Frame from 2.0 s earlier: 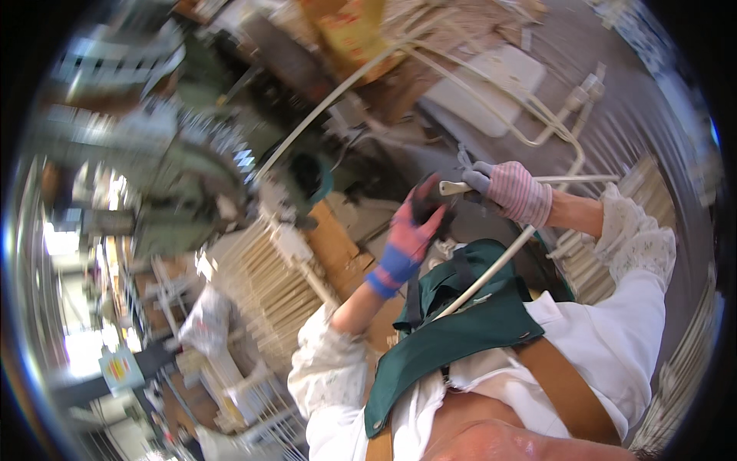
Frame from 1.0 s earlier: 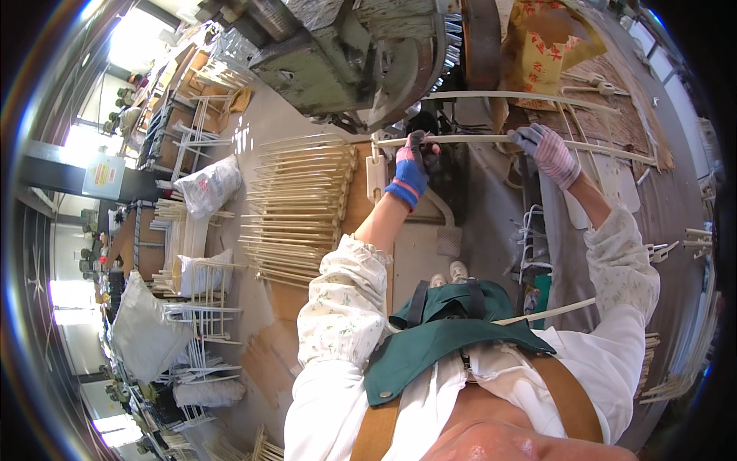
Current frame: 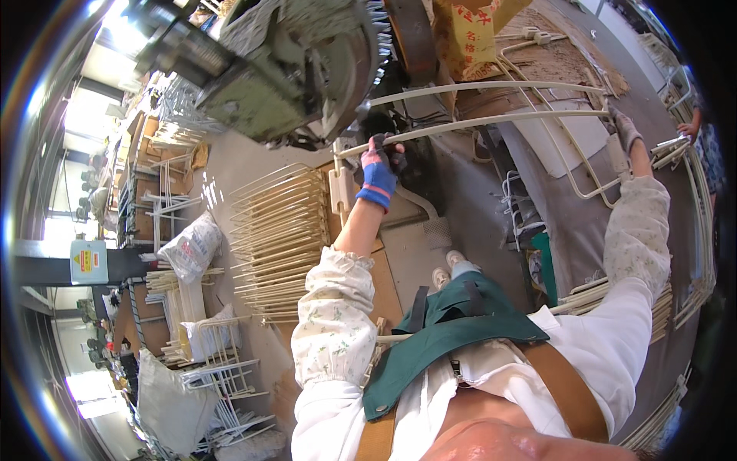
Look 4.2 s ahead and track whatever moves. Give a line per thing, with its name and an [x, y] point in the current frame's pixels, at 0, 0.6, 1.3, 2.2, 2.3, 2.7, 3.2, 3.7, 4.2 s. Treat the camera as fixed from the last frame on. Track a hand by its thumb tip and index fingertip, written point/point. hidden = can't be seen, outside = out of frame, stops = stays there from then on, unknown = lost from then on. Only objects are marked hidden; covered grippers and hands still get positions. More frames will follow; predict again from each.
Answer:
cream U-shaped tubular rack frame with plastic hinges: [489, 179] [488, 170] [499, 165] [496, 236] [489, 252] [461, 270] [455, 269] [446, 272] [437, 268]
cream metal crossbar rod: [484, 120] [482, 100] [492, 94] [547, 190] [540, 210] [518, 236] [513, 245] [498, 263] [485, 249]
left hand: [379, 134]/[390, 136] [364, 266]/[379, 270] [363, 265]/[379, 266] [321, 189]/[324, 177] [320, 186]/[324, 173] [323, 179]/[328, 166] [322, 174]/[329, 163] [310, 175]/[317, 165] [307, 178]/[309, 162]
right hand: [609, 107]/[606, 114] [606, 65]/[609, 73] [629, 77]/[630, 85] [643, 291]/[639, 292] [630, 322]/[626, 323] [590, 382]/[588, 381] [573, 383]/[566, 384] [553, 396]/[543, 397] [579, 309]/[580, 304]

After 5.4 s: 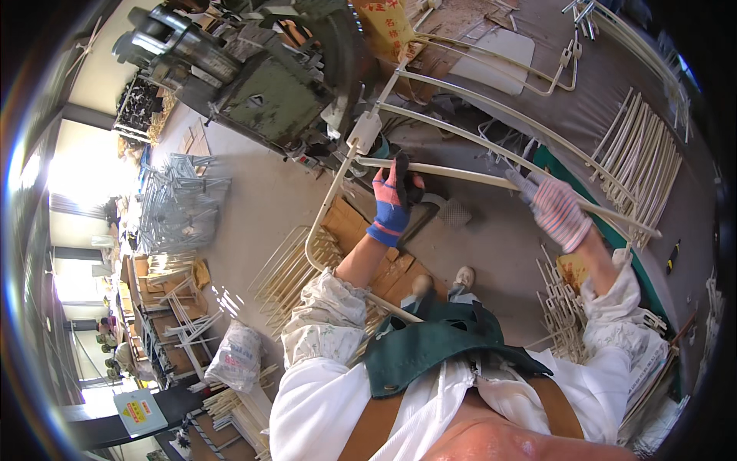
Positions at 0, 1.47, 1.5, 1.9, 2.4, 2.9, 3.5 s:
cream U-shaped tubular rack frame with plastic hinges: [478, 202] [490, 229] [470, 239] [474, 242] [471, 239] [469, 243] [471, 232]
cream metal crossbar rod: [512, 156] [534, 167] [517, 180] [529, 183] [523, 179] [519, 180] [520, 168]
cream metal crossbar rod: [518, 184] [483, 235] [478, 238] [483, 243] [478, 242] [475, 239] [477, 228]
left hand: [401, 158]/[410, 167] [375, 186]/[375, 187] [364, 191]/[363, 187] [311, 213]/[317, 231] [309, 215]/[312, 235] stops
right hand: [533, 193]/[513, 170] [606, 327]/[605, 323] [605, 331]/[604, 328] [631, 360]/[625, 362] [629, 359]/[628, 355] [626, 360]/[625, 357] [621, 355]/[620, 351]

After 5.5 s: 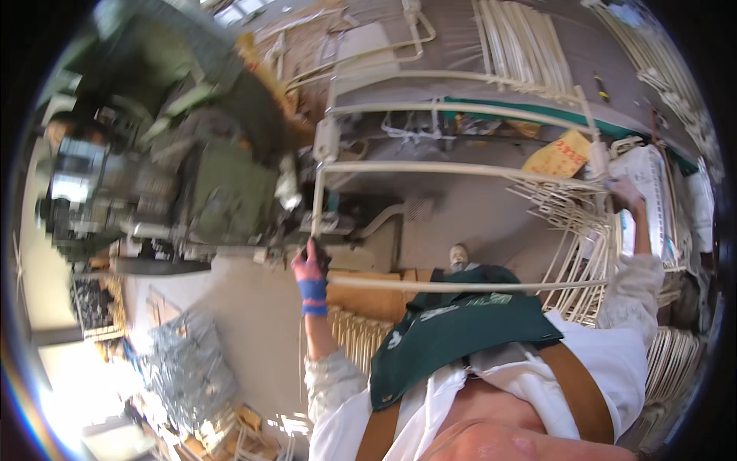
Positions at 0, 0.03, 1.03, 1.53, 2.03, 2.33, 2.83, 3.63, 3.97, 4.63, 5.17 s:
cream U-shaped tubular rack frame with plastic hinges: [466, 173] [461, 175] [427, 183] [436, 173] [436, 173] [436, 173] [460, 177] [480, 189] [477, 170] [478, 164] [497, 158]
cream metal crossbar rod: [461, 106] [459, 109] [430, 114] [444, 106] [444, 106] [444, 106] [463, 113] [487, 124] [481, 102] [475, 97] [512, 73]
cream metal crossbar rod: [466, 169] [461, 171] [430, 187] [442, 175] [442, 175] [442, 175] [459, 177] [488, 183] [487, 158] [488, 151] [503, 154]
cream metal crossbar rod: [483, 40] [483, 40] [485, 38] [449, 48] [439, 167] [434, 201] [476, 189] [467, 247] [471, 218] [472, 211] [503, 213]
left hand: [310, 238]/[317, 250] [311, 238]/[318, 252] [312, 272]/[303, 269] [451, 117]/[434, 98] [371, 184]/[390, 187] [346, 206]/[365, 212] [363, 215]/[360, 211] [319, 264]/[319, 265] [328, 262]/[335, 271] [339, 277]/[336, 270] [388, 272]/[374, 244]
right hand: [609, 179]/[611, 179] [603, 180]/[608, 179] [493, 88]/[490, 85] [459, 89]/[448, 74] [495, 158]/[467, 148] [487, 197]/[459, 189] [597, 175]/[601, 151] [631, 274]/[629, 268] [652, 230]/[647, 226] [648, 210]/[643, 206] [635, 219]/[631, 212]

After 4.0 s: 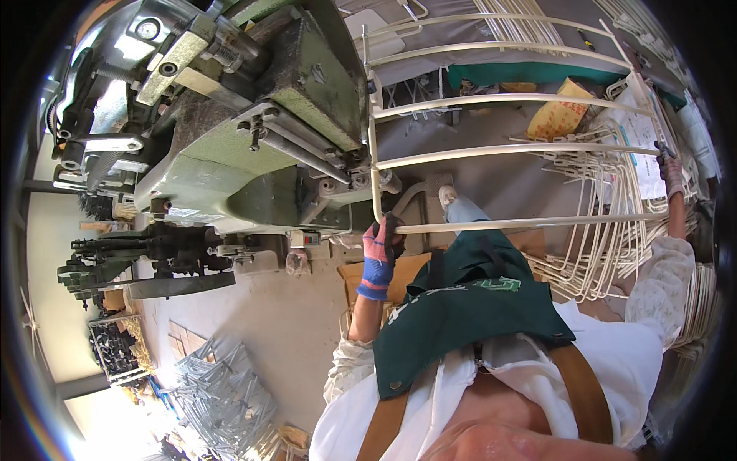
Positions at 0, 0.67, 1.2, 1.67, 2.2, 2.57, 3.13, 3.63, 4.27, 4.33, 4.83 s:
cream U-shaped tubular rack frame with plastic hinges: [518, 109] [516, 105] [526, 105] [509, 109] [564, 298] [527, 261] [526, 255] [542, 245] [536, 250] [537, 255] [531, 262]
cream metal crossbar rod: [512, 45] [504, 43] [524, 26] [410, 4] [547, 401] [531, 331] [530, 314] [576, 263] [577, 262] [577, 265] [570, 260]
cream metal crossbar rod: [524, 98] [522, 94] [530, 101] [511, 105] [560, 292] [527, 262] [527, 258] [543, 248] [537, 253] [538, 257] [534, 266]
cream metal crossbar rod: [530, 148] [526, 138] [549, 144] [555, 104] [615, 219] [558, 172] [520, 152] [553, 137] [555, 157] [557, 161] [551, 177]
left hand: [394, 216]/[402, 226] [406, 233]/[403, 225] [463, 213]/[442, 187] [557, 208]/[530, 190] [632, 323]/[629, 318] [638, 269]/[635, 265] [644, 236]/[644, 221] [653, 221]/[655, 217] [642, 229]/[645, 228] [642, 231]/[644, 231] [650, 249]/[654, 245]
right hand: [669, 153]/[664, 151] [661, 137]/[656, 134] [651, 153]/[645, 148] [547, 13]/[551, 5] [489, 122]/[482, 124] [413, 143]/[407, 153] [343, 165]/[348, 182] [392, 161]/[397, 162] [387, 186]/[397, 195] [383, 190]/[394, 198] [385, 207]/[392, 212]

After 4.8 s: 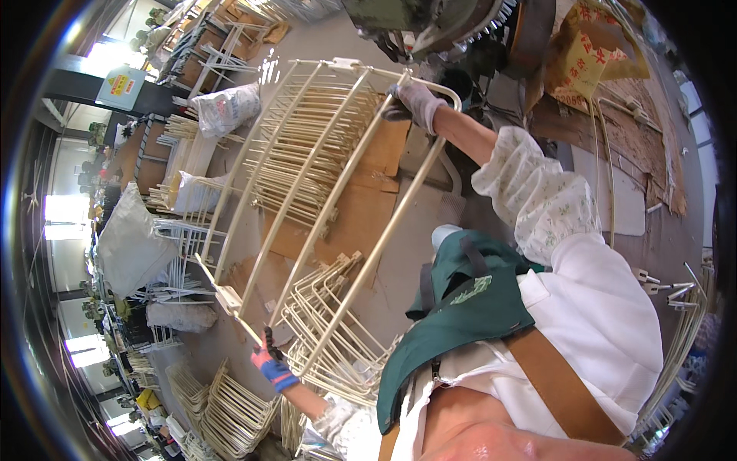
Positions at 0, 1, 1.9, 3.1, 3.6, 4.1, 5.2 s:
cream U-shaped tubular rack frame with plastic hinges: [294, 190] [285, 172] [275, 176] [282, 233] [313, 208] [318, 209] [328, 209]
cream metal crossbar rod: [251, 179] [247, 154] [233, 157] [223, 196] [254, 169] [261, 173] [272, 174]
cream metal crossbar rod: [291, 194] [283, 174] [273, 178] [281, 236] [312, 210] [318, 211] [328, 211]
cream metal crossbar rod: [325, 213] [314, 197] [316, 196] [336, 254] [351, 231] [358, 229] [368, 231]
left hand: [264, 336]/[267, 345] [239, 324]/[239, 323] [238, 322]/[232, 328] [246, 372]/[252, 374] [263, 337]/[266, 341] [267, 345]/[271, 349] [270, 355]/[272, 360]
right hand: [382, 93]/[378, 99] [379, 87]/[374, 98] [442, 107]/[441, 101] [386, 105]/[411, 126] [411, 81]/[408, 73] [417, 76]/[412, 72] [421, 83]/[413, 78]

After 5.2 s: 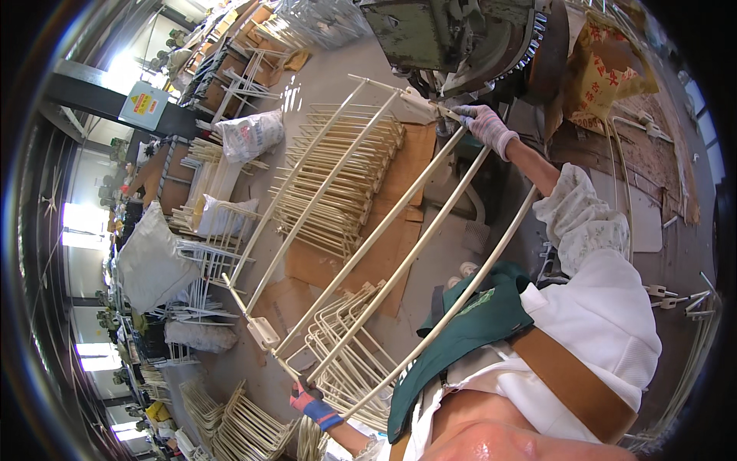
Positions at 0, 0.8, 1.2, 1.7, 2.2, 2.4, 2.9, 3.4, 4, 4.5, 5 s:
cream U-shaped tubular rack frame with plastic hinges: [368, 240] [368, 240] [364, 231] [356, 228] [354, 223] [352, 224] [359, 282] [372, 270] [380, 258] [394, 259] [384, 265]
cream metal crossbar rod: [313, 204] [320, 214] [321, 207] [303, 201] [301, 197] [303, 197] [308, 258] [316, 237] [331, 222] [350, 234] [342, 235]
cream metal crossbar rod: [368, 242] [366, 242] [366, 232] [355, 230] [353, 224] [352, 227] [366, 295] [380, 277] [389, 261] [400, 260] [391, 269]
cream metal crossbar rod: [407, 262] [405, 274] [411, 266] [396, 268] [397, 255] [392, 259] [406, 322] [419, 311] [427, 303] [439, 296] [433, 302]
left hand: [301, 378]/[302, 383] [319, 382]/[319, 385] [288, 354]/[300, 357] [268, 356]/[267, 353] [266, 338]/[260, 343] [262, 334]/[262, 339] [256, 395]/[258, 393] [261, 366]/[268, 366] [268, 356]/[280, 361] [293, 357]/[310, 367] [277, 358]/[291, 368]
right hand: [456, 117]/[448, 111] [435, 131]/[433, 137] [421, 121]/[417, 130] [458, 126]/[456, 123] [474, 135]/[476, 142] [475, 131]/[477, 140] [427, 140]/[425, 159] [438, 117]/[447, 147] [443, 118]/[453, 144] [443, 129]/[453, 146] [442, 130]/[455, 136]

